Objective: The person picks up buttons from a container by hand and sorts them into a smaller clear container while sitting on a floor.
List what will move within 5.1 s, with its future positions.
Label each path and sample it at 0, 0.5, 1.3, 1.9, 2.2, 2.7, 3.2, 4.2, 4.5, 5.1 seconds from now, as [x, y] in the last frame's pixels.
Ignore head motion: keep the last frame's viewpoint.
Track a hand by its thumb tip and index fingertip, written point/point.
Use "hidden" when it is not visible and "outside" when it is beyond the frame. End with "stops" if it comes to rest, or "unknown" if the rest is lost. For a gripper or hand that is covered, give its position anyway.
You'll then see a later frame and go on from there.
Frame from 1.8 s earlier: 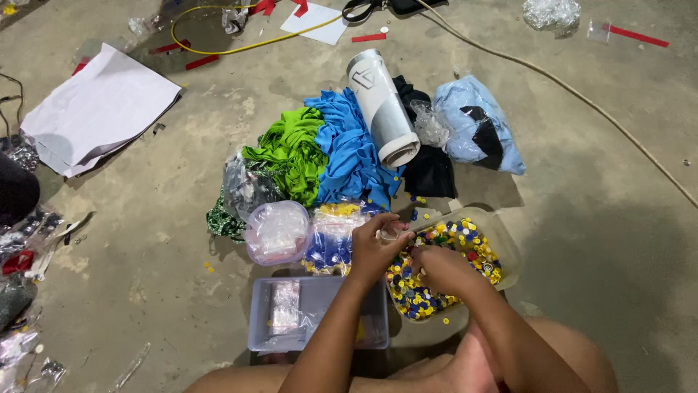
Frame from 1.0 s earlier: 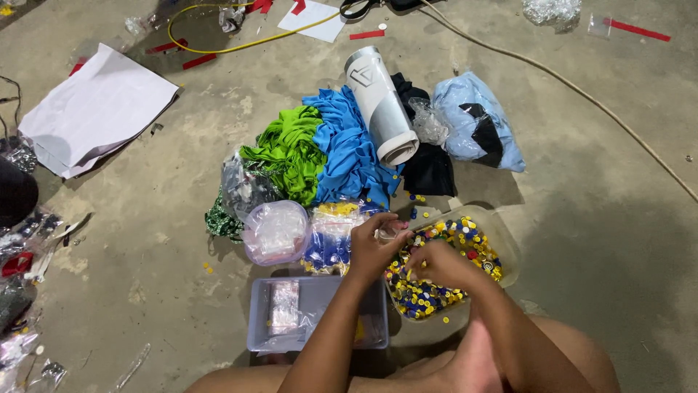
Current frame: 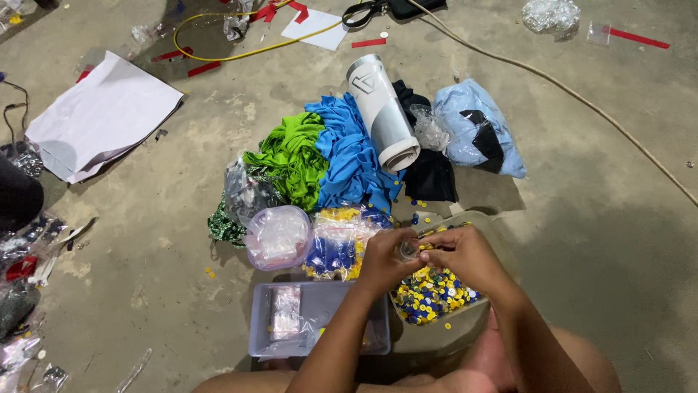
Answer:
small clear zip bag: [408, 250] [409, 252] [398, 243] [408, 249] [409, 248] [405, 247] [412, 249] [384, 236] stops
handful of yellow buttons: [423, 249] [423, 247] [435, 236] [427, 238] [411, 248] hidden hidden hidden hidden hidden
left hand: [425, 255]/[418, 238] [428, 254]/[422, 240] [421, 249]/[407, 231] [432, 257]/[420, 236] [428, 257]/[418, 236] [425, 255]/[415, 235] [426, 254]/[413, 249] [407, 230]/[395, 218] stops
right hand: [423, 256]/[421, 240] [421, 253]/[416, 239] [446, 234]/[436, 223] [446, 243]/[428, 223] [440, 247]/[419, 224] [449, 244]/[432, 215] [423, 253]/[407, 211] [430, 276]/[422, 270] [410, 295]/[398, 274] [408, 282]/[398, 272]

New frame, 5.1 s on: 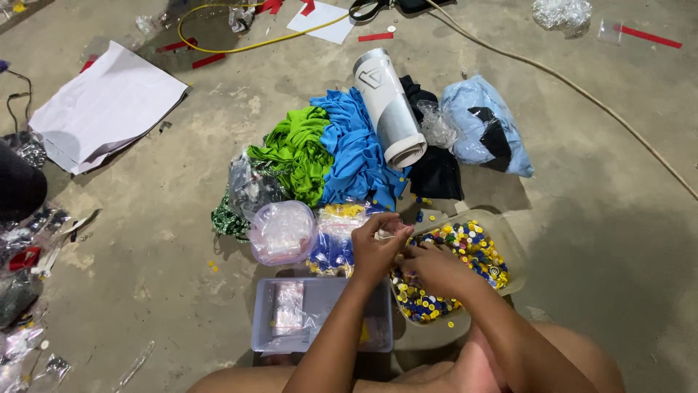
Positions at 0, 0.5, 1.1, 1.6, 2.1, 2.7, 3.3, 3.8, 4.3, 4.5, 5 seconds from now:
small clear zip bag: [386, 234] [386, 234] [387, 235] [388, 234] [389, 235] [388, 234] [411, 245] [414, 247] [403, 237] [391, 232] [384, 246]
left hand: [410, 228]/[399, 216] [411, 229]/[399, 218] [411, 230]/[400, 218] [413, 228]/[402, 218] [412, 229]/[402, 218] [413, 230]/[403, 219] [435, 253]/[424, 231] [434, 253]/[426, 234] [428, 244]/[418, 229] [397, 219]/[394, 208] [380, 215]/[395, 213]
right hand: [411, 281]/[401, 270] [428, 262]/[411, 244] [429, 251]/[426, 245] [431, 259]/[429, 263] [412, 254]/[413, 247] [418, 240]/[422, 245] [434, 238]/[436, 225] [433, 243]/[417, 245] [432, 231]/[427, 222] [426, 248]/[418, 247] [407, 263]/[413, 258]

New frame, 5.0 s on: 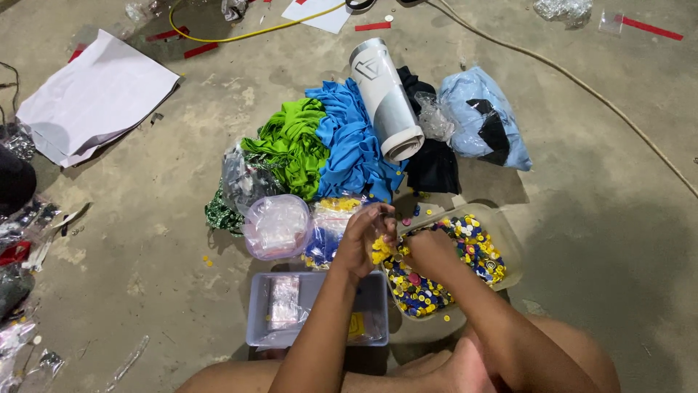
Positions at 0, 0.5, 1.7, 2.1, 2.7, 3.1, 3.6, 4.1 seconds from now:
small clear zip bag: [381, 240] [379, 245] [413, 241] [410, 239] [413, 247] [411, 251] [406, 242] [413, 238]
left hand: [376, 209]/[392, 206] [375, 216]/[392, 214] [418, 235]/[413, 225] [403, 219]/[404, 223] [419, 228]/[416, 229] [413, 234]/[412, 234] [402, 239]/[401, 243] [402, 244]/[403, 246]
right hand: [404, 257]/[410, 252] [411, 244]/[409, 245] [428, 232]/[419, 222] [423, 223]/[428, 208] [414, 228]/[422, 212] [413, 231]/[420, 216] [417, 228]/[427, 216] [422, 227]/[433, 212]

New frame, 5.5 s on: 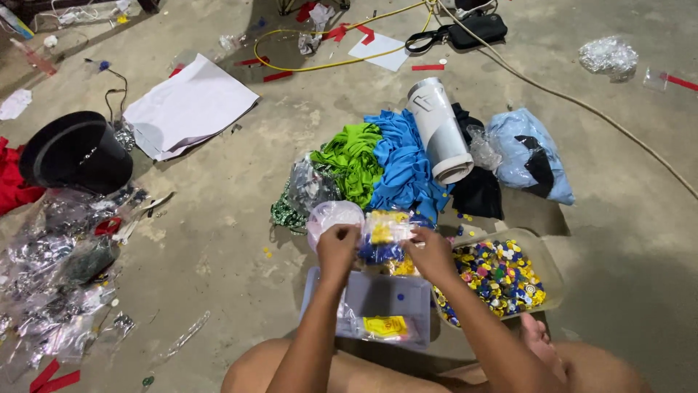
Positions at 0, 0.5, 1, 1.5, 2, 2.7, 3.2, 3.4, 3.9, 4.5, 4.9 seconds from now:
small clear zip bag: hidden hidden hidden [408, 261] [462, 254] [467, 247] [471, 254] [470, 259] [463, 256] [450, 240] [446, 240]
left hand: [359, 227]/[357, 230] [357, 236]/[360, 236] [363, 229]/[366, 235] [401, 243]/[405, 245] [458, 254]/[450, 249] [467, 250]/[458, 249] [485, 269]/[483, 262] [474, 277]/[466, 267] [480, 278]/[471, 262] [473, 250]/[460, 240] [467, 246]/[456, 238]
right hand: [405, 243]/[411, 232] [356, 302]/[358, 302] [352, 294]/[344, 297] [422, 254]/[415, 258] [478, 253]/[476, 247] [477, 243]/[476, 231] [472, 248]/[471, 252] [471, 254]/[462, 257] [469, 259]/[464, 273] [474, 267]/[473, 258] [469, 263]/[477, 256]

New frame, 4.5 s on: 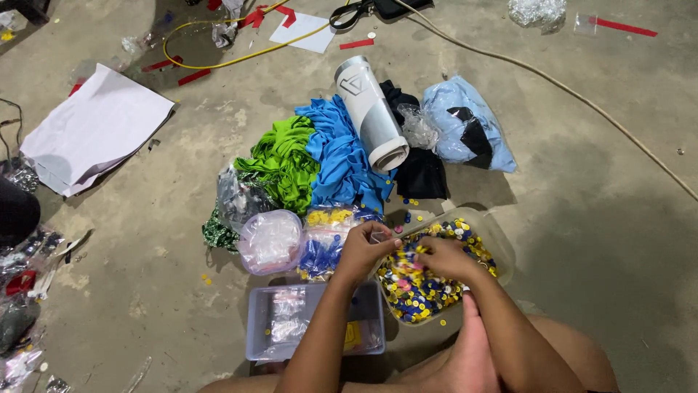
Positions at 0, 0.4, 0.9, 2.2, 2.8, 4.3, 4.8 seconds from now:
small clear zip bag: [382, 238] [379, 237] [387, 240] [397, 242] [409, 254] [384, 236] [384, 236]
left hand: [404, 245]/[393, 235] [399, 241]/[390, 233] [410, 245]/[399, 237] [413, 257]/[405, 247] [424, 268]/[415, 254] [405, 239]/[391, 231] [402, 240]/[390, 231]
right hand: [416, 257]/[416, 246] [410, 254]/[421, 244] [402, 284]/[398, 257] [423, 253]/[420, 247] [423, 251]/[420, 240] [400, 281]/[393, 274] [404, 267]/[400, 260]

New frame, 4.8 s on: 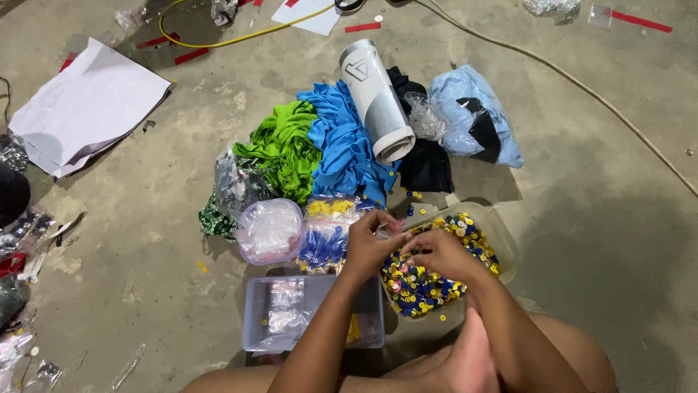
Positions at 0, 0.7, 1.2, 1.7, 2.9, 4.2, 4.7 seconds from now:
small clear zip bag: [388, 230] [406, 243] [405, 244] [404, 242] [404, 243] [395, 237] [406, 241]
handful of yellow buttons: hidden [420, 234] [419, 241] [416, 240] [417, 237] [448, 229] hidden
left hand: [407, 235]/[395, 225] [427, 253]/[414, 243] [427, 252]/[415, 240] [424, 248]/[413, 239] [427, 250]/[413, 241] [416, 245]/[401, 234] [428, 253]/[414, 243]
right hand: [407, 262]/[402, 254] [422, 238]/[420, 225] [419, 245]/[412, 232] [421, 245]/[417, 234] [424, 241]/[416, 232] [444, 238]/[441, 222] [442, 239]/[429, 226]

